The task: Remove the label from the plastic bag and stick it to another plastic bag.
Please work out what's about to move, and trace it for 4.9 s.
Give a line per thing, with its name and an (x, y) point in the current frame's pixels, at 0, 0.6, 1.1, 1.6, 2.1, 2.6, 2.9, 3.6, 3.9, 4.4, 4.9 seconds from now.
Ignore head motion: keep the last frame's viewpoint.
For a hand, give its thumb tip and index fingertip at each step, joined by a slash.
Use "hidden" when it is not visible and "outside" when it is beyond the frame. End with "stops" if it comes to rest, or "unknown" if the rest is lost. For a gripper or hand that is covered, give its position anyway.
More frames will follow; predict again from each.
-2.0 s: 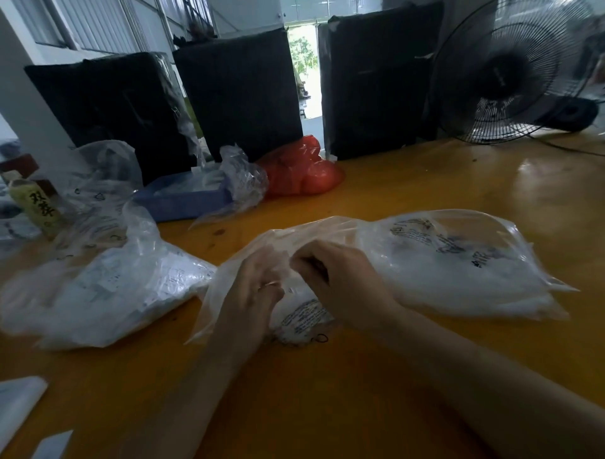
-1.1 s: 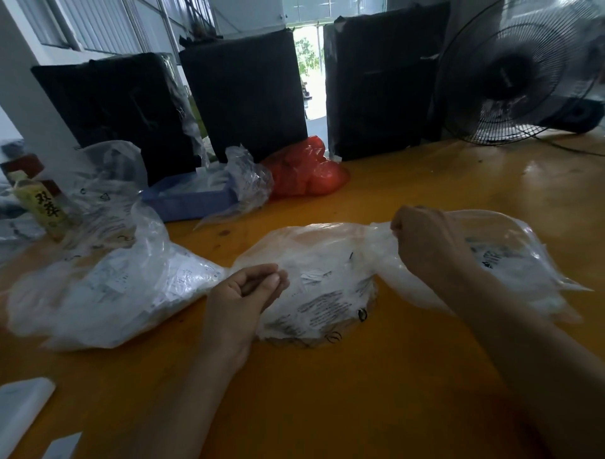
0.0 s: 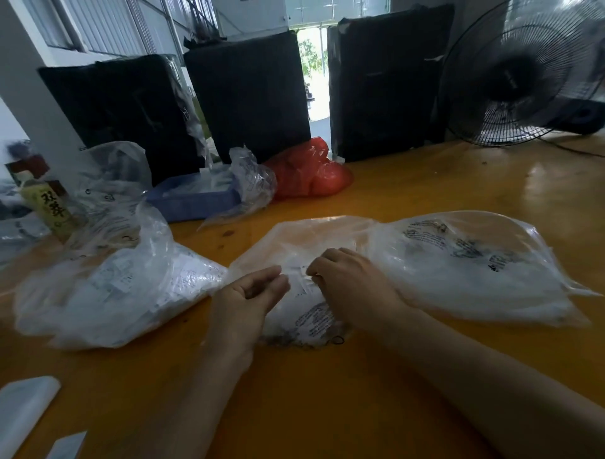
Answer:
small white printed label: hidden hidden hidden (322, 262) (322, 257) (322, 252) (322, 249) (317, 254) (315, 260) (312, 265) (301, 279)
right hand: (315, 277)/(305, 263) (312, 283)/(316, 268) (322, 256)/(321, 259) (336, 254)/(319, 258) (310, 262)/(318, 274) (307, 273)/(303, 267) (328, 247)/(326, 239) (321, 253)/(318, 248) (318, 257)/(314, 252) (316, 262)/(313, 256) (307, 273)/(302, 258)

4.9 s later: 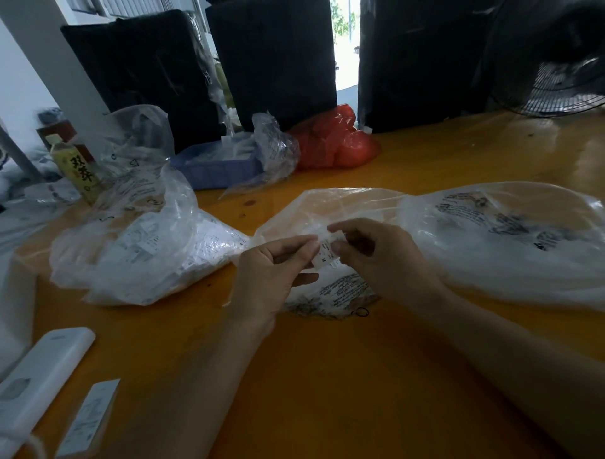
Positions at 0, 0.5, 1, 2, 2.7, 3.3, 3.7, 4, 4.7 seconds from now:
small white printed label: (327, 248) (314, 264) (202, 194) hidden hidden hidden hidden hidden hidden
left hand: (316, 242)/(316, 234) (316, 242)/(318, 234) (202, 199)/(185, 176) (147, 212)/(152, 202) (324, 243)/(329, 242) (314, 247)/(312, 240) (310, 241)/(305, 237) (309, 242)/(309, 233) (329, 260)/(322, 255)
right hand: (333, 242)/(328, 227) (324, 249)/(323, 243) (385, 195)/(388, 195) (448, 183)/(456, 196) (336, 230)/(334, 223) (346, 226)/(342, 228) (338, 253)/(341, 243) (336, 251)/(335, 243) (346, 230)/(334, 223)

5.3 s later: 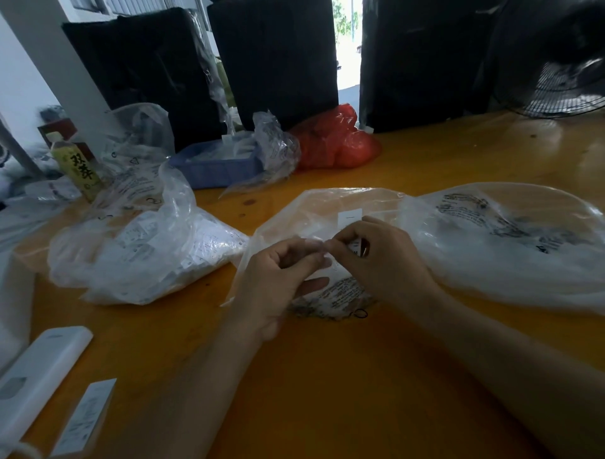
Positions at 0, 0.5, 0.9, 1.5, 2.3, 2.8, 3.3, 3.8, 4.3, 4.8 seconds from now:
small white printed label: (350, 221) (352, 224) (351, 224) (340, 235) (328, 245) (327, 248) (134, 222) hidden hidden hidden
left hand: (322, 254)/(324, 248) (301, 238)/(301, 232) (311, 242)/(319, 238) (326, 251)/(330, 241) (316, 244)/(320, 238) (318, 246)/(314, 232) (129, 228)/(123, 214) (143, 222)/(145, 212) (311, 228)/(321, 224) (318, 241)/(328, 245)
right hand: (327, 240)/(331, 243) (347, 231)/(362, 188) (358, 209)/(346, 207) (348, 219)/(336, 215) (347, 224)/(347, 216) (342, 231)/(340, 219) (469, 213)/(471, 227) (473, 233)/(466, 244) (362, 208)/(356, 224) (331, 236)/(333, 240)

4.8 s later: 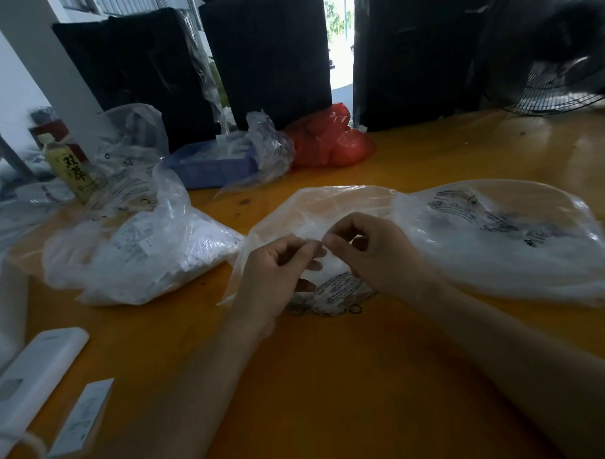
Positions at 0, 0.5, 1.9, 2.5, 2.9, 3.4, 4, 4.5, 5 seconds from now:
left hand: (312, 239)/(322, 243) (317, 249)/(312, 237) (309, 243)/(310, 238) (314, 244)/(316, 239) (312, 242)/(314, 235) (316, 247)/(313, 235) (317, 250)/(314, 233) (312, 252)/(313, 240) (304, 241)/(306, 238)
right hand: (324, 234)/(327, 238) (338, 222)/(338, 230) (326, 237)/(326, 237) (325, 239)/(326, 237) (327, 237)/(331, 234) (318, 248)/(323, 245) (326, 240)/(328, 248) (345, 203)/(331, 221) (337, 239)/(340, 241)

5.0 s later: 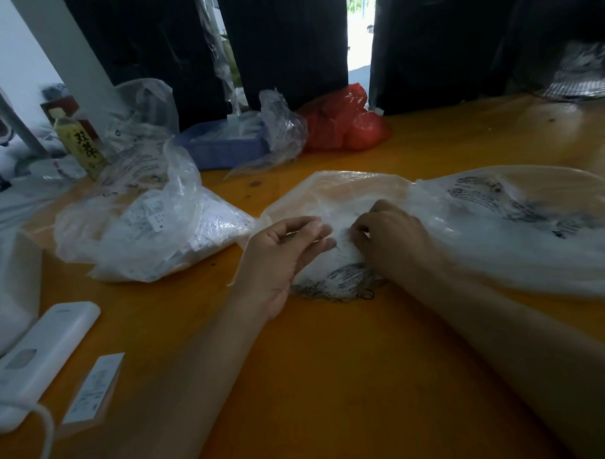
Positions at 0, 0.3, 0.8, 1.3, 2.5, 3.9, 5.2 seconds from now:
small white printed label: hidden (371, 201) (363, 200) (349, 219) (351, 215) (350, 218) (344, 226)
left hand: (318, 224)/(319, 221) (317, 225)/(322, 223) (323, 226)/(328, 223) (329, 229)/(332, 224) (335, 233)/(334, 224) (339, 235)/(337, 225) (321, 227)/(324, 220)
right hand: (351, 224)/(354, 226) (379, 192)/(372, 202) (371, 192)/(365, 193) (357, 211)/(349, 207) (360, 208)/(354, 201) (364, 207)/(353, 201) (360, 210)/(364, 202)

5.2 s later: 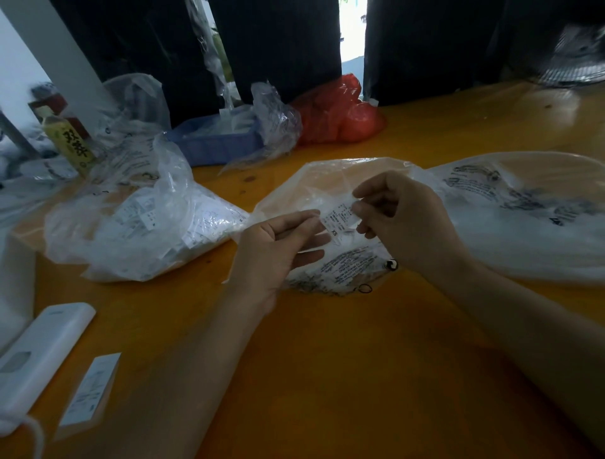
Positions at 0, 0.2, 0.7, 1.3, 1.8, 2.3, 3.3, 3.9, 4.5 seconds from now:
small white printed label: (339, 219) (335, 223) (319, 241) (331, 229) (325, 231) (331, 229) (328, 226) (326, 230) (106, 179)
left hand: (316, 220)/(319, 213) (316, 221)/(318, 213) (321, 220)/(324, 211) (331, 222)/(327, 209) (322, 222)/(320, 204) (327, 230)/(323, 213) (320, 226)/(324, 208) (319, 227)/(321, 211) (96, 175)/(88, 171)
right hand: (355, 202)/(358, 194) (351, 208)/(352, 197) (327, 231)/(329, 226) (327, 223)/(338, 225) (324, 225)/(335, 223) (337, 217)/(340, 219) (341, 210)/(341, 201) (332, 221)/(342, 206) (456, 192)/(462, 206)

